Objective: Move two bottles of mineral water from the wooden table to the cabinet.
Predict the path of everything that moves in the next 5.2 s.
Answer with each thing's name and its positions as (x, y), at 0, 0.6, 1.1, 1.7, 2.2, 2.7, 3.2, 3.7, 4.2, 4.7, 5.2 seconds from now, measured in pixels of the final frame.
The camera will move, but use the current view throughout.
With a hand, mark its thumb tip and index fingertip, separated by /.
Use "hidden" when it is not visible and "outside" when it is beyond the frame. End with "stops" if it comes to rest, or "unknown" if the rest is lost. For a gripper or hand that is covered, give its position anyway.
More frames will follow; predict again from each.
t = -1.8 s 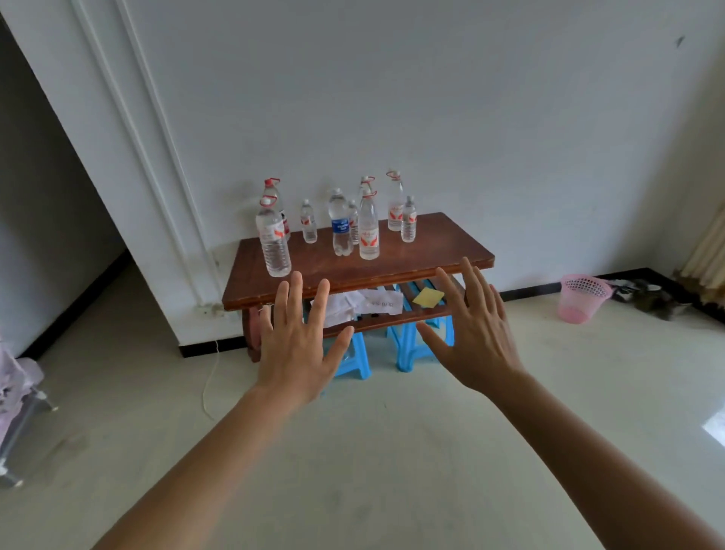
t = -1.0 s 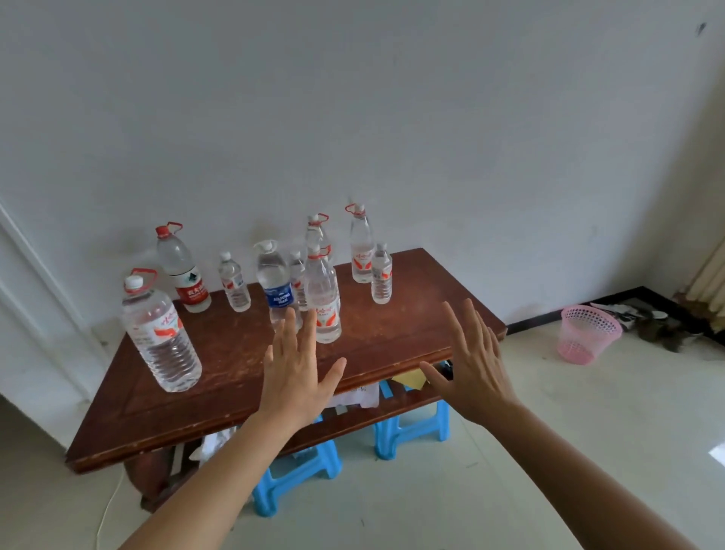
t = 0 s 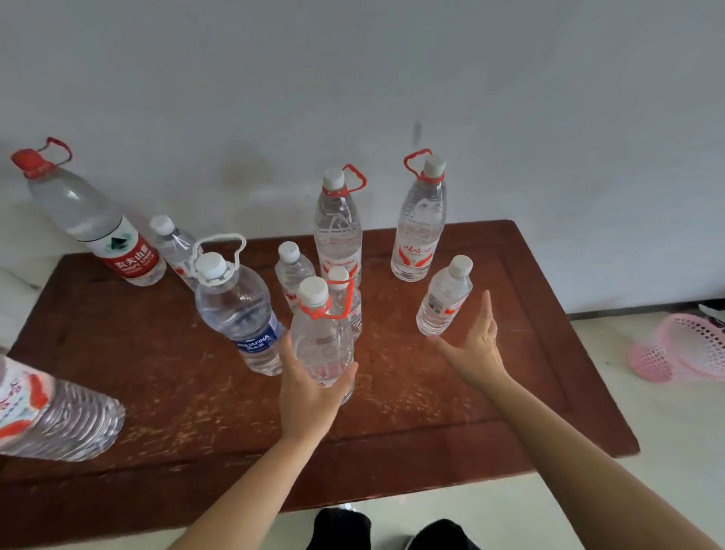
small clear water bottle with white cap: (444, 297) (431, 284) (447, 296) (466, 302) (463, 317) outside hidden hidden hidden hidden hidden
small clear water bottle with white cap: (346, 302) (346, 302) (346, 302) (346, 300) (404, 389) outside hidden hidden hidden hidden hidden
left hand: (357, 361)/(296, 320) (359, 378)/(313, 374) (390, 326)/(346, 346) (373, 293)/(330, 308) (425, 373)/(384, 378) outside unknown
right hand: (426, 337)/(487, 291) (417, 300)/(443, 268) (443, 313)/(456, 279) (461, 320)/(471, 282) (460, 339)/(469, 299) outside unknown

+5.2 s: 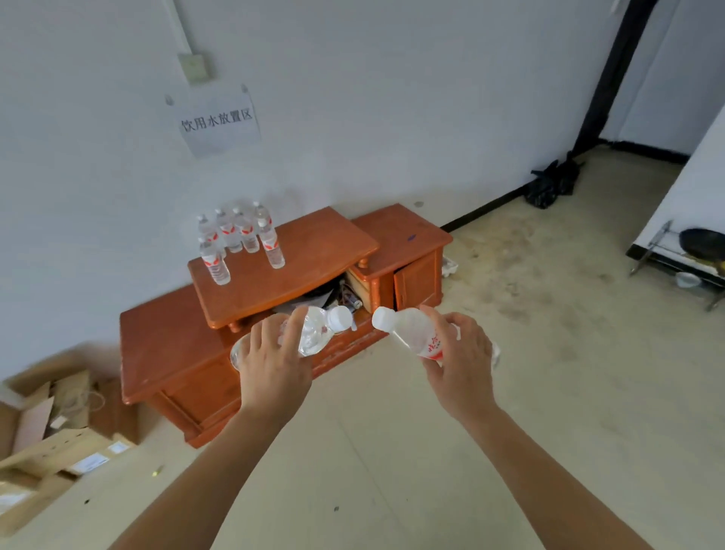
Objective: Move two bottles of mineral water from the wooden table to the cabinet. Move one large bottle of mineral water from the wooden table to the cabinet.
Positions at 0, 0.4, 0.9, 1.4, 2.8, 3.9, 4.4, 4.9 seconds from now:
small clear water bottle with white cap: (428, 337) (347, 234) (311, 184) (306, 170) (283, 162) hidden hidden hidden
small clear water bottle with white cap: (297, 335) (271, 245) (255, 192) (269, 159) (262, 170) hidden hidden hidden
left hand: (297, 367)/(301, 316) (278, 276)/(273, 246) (261, 218)/(248, 195) (277, 172)/(259, 164) (168, 186)/(149, 185) unknown
right hand: (427, 360)/(428, 308) (350, 260)/(353, 225) (315, 208)/(319, 185) (306, 190)/(311, 176) (194, 173)/(184, 170) unknown

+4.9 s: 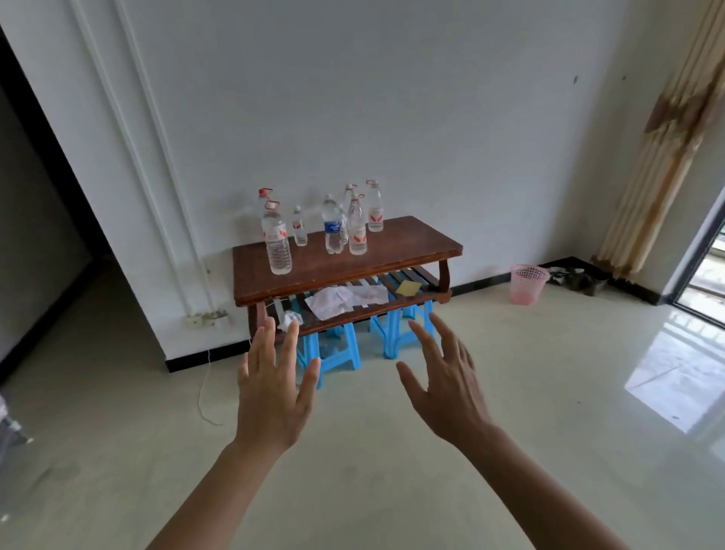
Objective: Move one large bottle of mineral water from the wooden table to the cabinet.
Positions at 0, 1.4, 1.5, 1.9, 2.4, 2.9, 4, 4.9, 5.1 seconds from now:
large wide ribbed water bottle with red handle: (276, 239) (276, 239) (276, 239) (276, 239) (262, 237) (234, 265) (203, 282) outside outside
left hand: (314, 357)/(292, 321) (263, 222)/(246, 220) (264, 219)/(247, 219) (271, 204)/(256, 207) (255, 205)/(245, 202) (207, 241)/(201, 249) (213, 250)/(185, 266) outside outside
right hand: (401, 365)/(415, 321) (303, 227)/(315, 206) (301, 230)/(314, 210) (286, 242)/(295, 226) (265, 245)/(269, 233) (251, 261)/(248, 249) (227, 279)/(203, 265) (62, 523)/outside outside

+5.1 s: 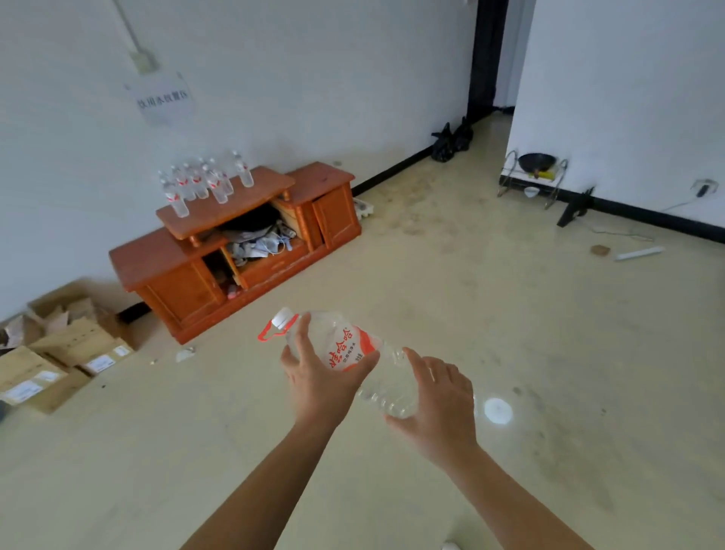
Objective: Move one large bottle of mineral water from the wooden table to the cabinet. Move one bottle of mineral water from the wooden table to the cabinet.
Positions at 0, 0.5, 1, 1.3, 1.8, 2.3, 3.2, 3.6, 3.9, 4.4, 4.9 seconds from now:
large wide ribbed water bottle with red handle: (353, 357) (268, 264) (238, 197) (228, 177) (196, 172) (171, 155) (183, 173) (182, 173) (182, 173) hidden hidden
left hand: (378, 353)/(307, 312) (259, 238)/(221, 240) (227, 175)/(202, 173) (221, 154)/(190, 153) (184, 150)/(151, 159) (166, 139)/(144, 136) (175, 158)/(172, 151) (155, 160)/(146, 157) (100, 169)/(86, 175) outside outside
right hand: (385, 424)/(404, 357) (296, 291)/(300, 256) (253, 209)/(262, 191) (243, 192)/(250, 175) (210, 180)/(211, 167) (179, 163)/(189, 155) (180, 186)/(194, 182) (177, 175)/(182, 173) (119, 168)/(115, 168) outside outside

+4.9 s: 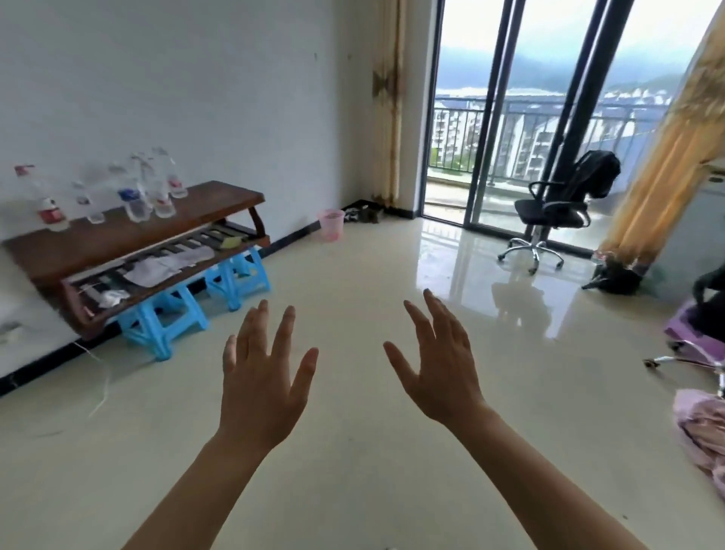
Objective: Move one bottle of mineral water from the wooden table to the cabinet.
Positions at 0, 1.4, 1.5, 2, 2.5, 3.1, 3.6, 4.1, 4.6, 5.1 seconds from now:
tall slim water bottle with red handle: (157, 191) (157, 191) (157, 191) (157, 191) (157, 191) (168, 190) (195, 210) (194, 214) (193, 215) (162, 210)
left hand: (311, 348)/(289, 310) (96, 196)/(75, 188) (93, 192)/(71, 186) (76, 181)/(54, 174) (115, 177)/(108, 174) (163, 190)/(149, 187) (187, 203)/(181, 198) (188, 206)/(176, 197) (188, 200)/(176, 199) (160, 204)/(142, 197)
right hand: (391, 343)/(409, 303) (136, 182)/(145, 172) (134, 181)/(140, 170) (111, 175)/(113, 162) (136, 165)/(146, 155) (166, 160)/(167, 159) (201, 187)/(206, 191) (198, 204)/(191, 189) (197, 203)/(191, 196) (166, 197)/(158, 188)

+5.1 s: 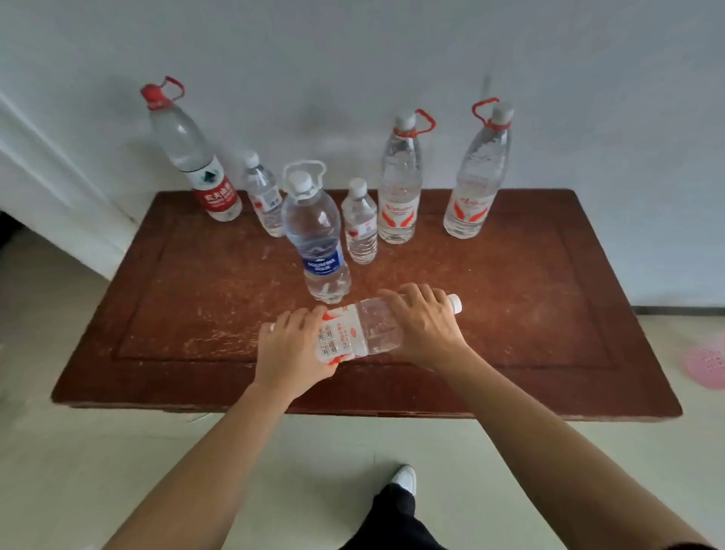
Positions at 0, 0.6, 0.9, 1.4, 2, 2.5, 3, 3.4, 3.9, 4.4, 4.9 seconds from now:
tall slim water bottle with red handle: (362, 328) outside outside hidden hidden hidden hidden hidden hidden hidden hidden
left hand: (340, 370)/(319, 314) outside outside unknown
right hand: (373, 349)/(381, 291) outside outside unknown

